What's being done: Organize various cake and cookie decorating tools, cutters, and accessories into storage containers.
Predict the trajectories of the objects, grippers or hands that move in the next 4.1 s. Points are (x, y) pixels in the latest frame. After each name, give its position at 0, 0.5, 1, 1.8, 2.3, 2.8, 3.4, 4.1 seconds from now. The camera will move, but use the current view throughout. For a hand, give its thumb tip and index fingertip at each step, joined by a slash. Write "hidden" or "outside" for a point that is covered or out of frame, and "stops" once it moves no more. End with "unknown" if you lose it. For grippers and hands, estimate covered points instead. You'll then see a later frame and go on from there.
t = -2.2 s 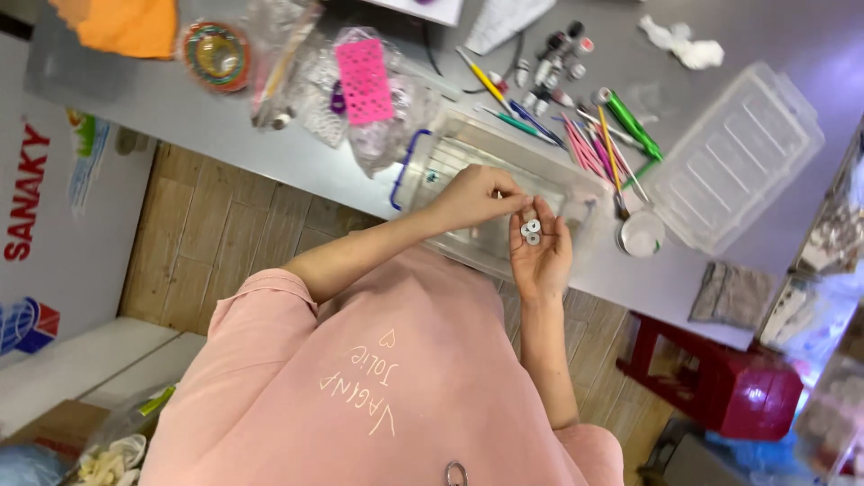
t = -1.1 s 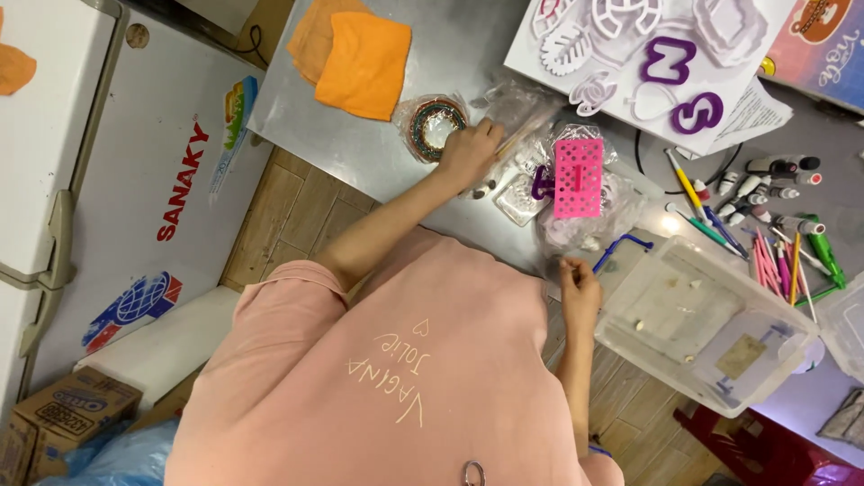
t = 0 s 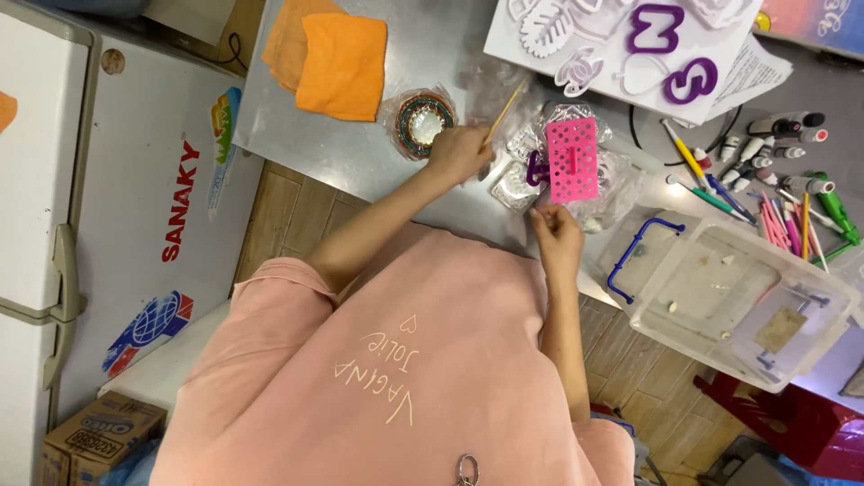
clear plastic bag: (497, 105) (486, 142) (473, 136) (459, 112) (475, 131) (489, 143) (544, 176) (548, 172)
gold-handled paintbrush: (502, 115) (469, 146) hidden hidden hidden hidden (498, 156) (504, 133)
left hand: (487, 148)/(478, 146) (456, 182)/(447, 169) (459, 174)/(466, 160) (421, 92)/(402, 44) (446, 174)/(483, 154) (462, 208)/(504, 193) (650, 225)/(676, 221) (471, 193)/(463, 180)
right hand: (535, 213)/(541, 215) (505, 162)/(510, 174) (509, 220)/(523, 214) (512, 213)/(525, 198) (469, 157)/(465, 147) (483, 187)/(484, 174) (488, 179)/(484, 184) (499, 161)/(499, 186)

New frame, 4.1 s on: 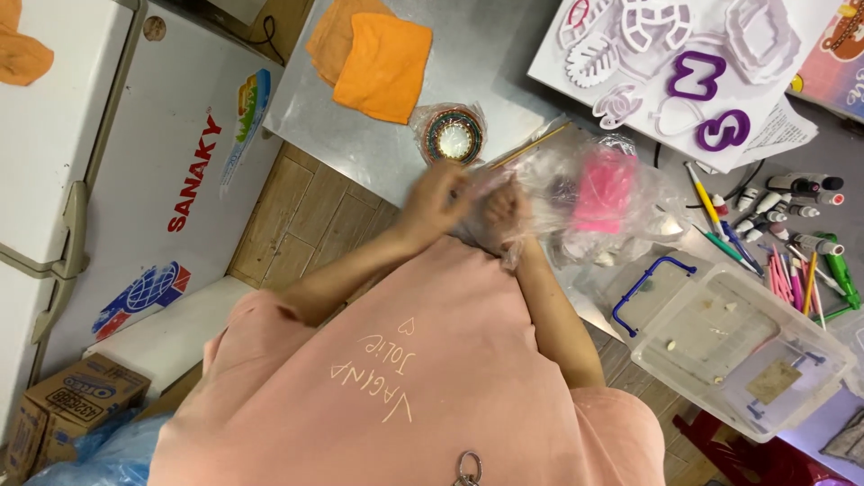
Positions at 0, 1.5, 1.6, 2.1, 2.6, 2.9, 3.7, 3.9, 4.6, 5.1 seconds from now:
small round metal pieces: hidden (519, 220) (542, 217) hidden hidden hidden hidden hidden hidden hidden
clear plastic bag: (560, 196) (548, 195) (553, 194) (569, 200) (551, 197) (503, 176) (435, 104) (408, 76) (472, 123) (327, 42)
gold-handled paintbrush: (524, 150) hidden hidden (509, 175) (527, 167) (531, 165) (509, 227) (499, 205) (506, 207) (511, 201)
pink tweezers: hidden hidden hidden hidden hidden hidden (516, 214) (505, 194) (491, 198) (481, 200)
small clear ruler: hidden hidden hidden hidden hidden hidden hidden (505, 190) (516, 184) (523, 179)
left hand: (483, 203)/(477, 189) (468, 187)/(476, 174) (448, 189)/(450, 181) (479, 200)/(479, 194) (483, 209)/(482, 204) (438, 135)/(442, 136) (333, 34)/(350, 31) (302, 36)/(313, 29) (471, 227)/(458, 234) (311, 85)/(294, 84)
right hand: (514, 177)/(510, 201) (536, 196)/(525, 191) (547, 194)/(536, 191) (533, 184)/(514, 194) (526, 174)/(505, 176) (518, 191)/(509, 182) (506, 232)/(518, 230) (488, 212)/(503, 213) (491, 199)/(509, 206) (493, 186)/(524, 207)

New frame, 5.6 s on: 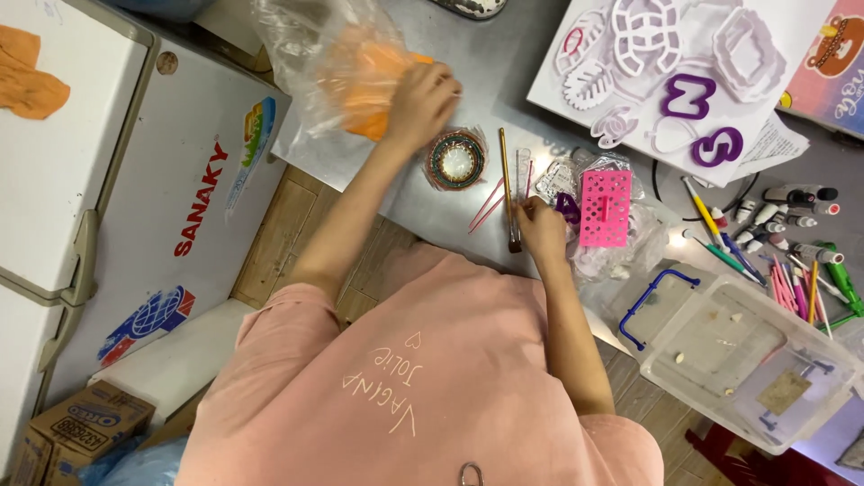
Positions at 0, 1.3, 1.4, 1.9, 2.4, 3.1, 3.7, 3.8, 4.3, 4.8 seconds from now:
small round metal pieces: hidden (550, 227) (553, 227) (536, 217) hidden hidden (528, 80) (527, 77) (525, 67) (525, 67)
clear plastic bag: (331, 65) (289, 21) (277, 15) hidden hidden hidden hidden hidden hidden hidden
pink perforated embossing stamp: (605, 208) (605, 208) (605, 208) (605, 208) (605, 208) (605, 208) (605, 208) (605, 208) (605, 208) (606, 177)
left hand: (453, 101)/(451, 92) (280, 44)/(275, 22) (279, 31)/outside (525, 221)/(540, 199) (537, 225)/(560, 209) (531, 87)/(533, 77) (534, 73)/(532, 66) (530, 67)/(528, 60) (522, 77)/(530, 59) (502, 190)/(506, 175)
right hand: (517, 204)/(525, 206) (568, 204)/(544, 202) (576, 205)/(553, 199) (586, 195)/(556, 159) (589, 186)/(568, 153) (570, 188)/(556, 170) (546, 198)/(535, 184) (545, 199)/(534, 185) (550, 207)/(540, 197) (578, 204)/(610, 188)

